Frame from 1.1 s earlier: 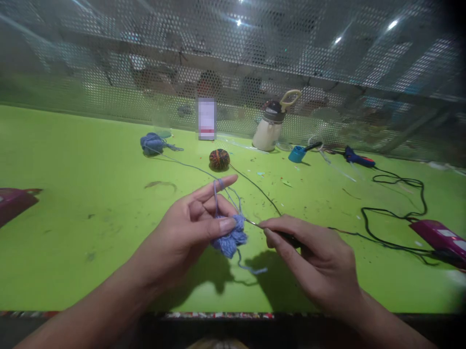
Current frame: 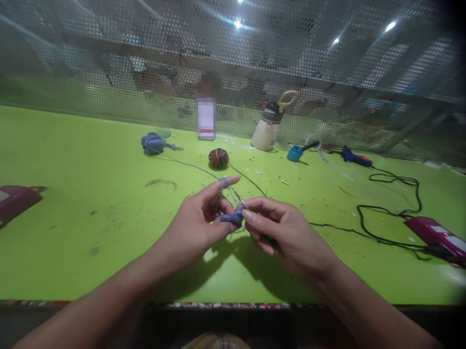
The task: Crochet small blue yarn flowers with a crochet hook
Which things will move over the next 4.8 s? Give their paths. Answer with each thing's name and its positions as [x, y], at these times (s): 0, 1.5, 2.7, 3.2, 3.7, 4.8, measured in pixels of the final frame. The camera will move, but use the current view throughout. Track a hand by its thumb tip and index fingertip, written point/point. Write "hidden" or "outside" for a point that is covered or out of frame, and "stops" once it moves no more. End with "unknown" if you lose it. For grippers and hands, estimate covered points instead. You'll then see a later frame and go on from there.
blue crocheted yarn flower: [233, 217] [236, 230] [239, 226] [231, 218] [226, 218] [223, 219]
green-handled crochet hook: [249, 212] [252, 217] [252, 217] [249, 214] [245, 215] [263, 215]
left hand: [248, 221]/[238, 178] [242, 216]/[230, 179] [253, 221]/[234, 181] [241, 215]/[225, 173] [242, 214]/[222, 171] [237, 210]/[216, 166]
right hand: [239, 213]/[236, 213] [243, 228]/[247, 229] [241, 232]/[247, 230] [244, 217]/[240, 214] [242, 218]/[232, 209] [251, 216]/[243, 209]

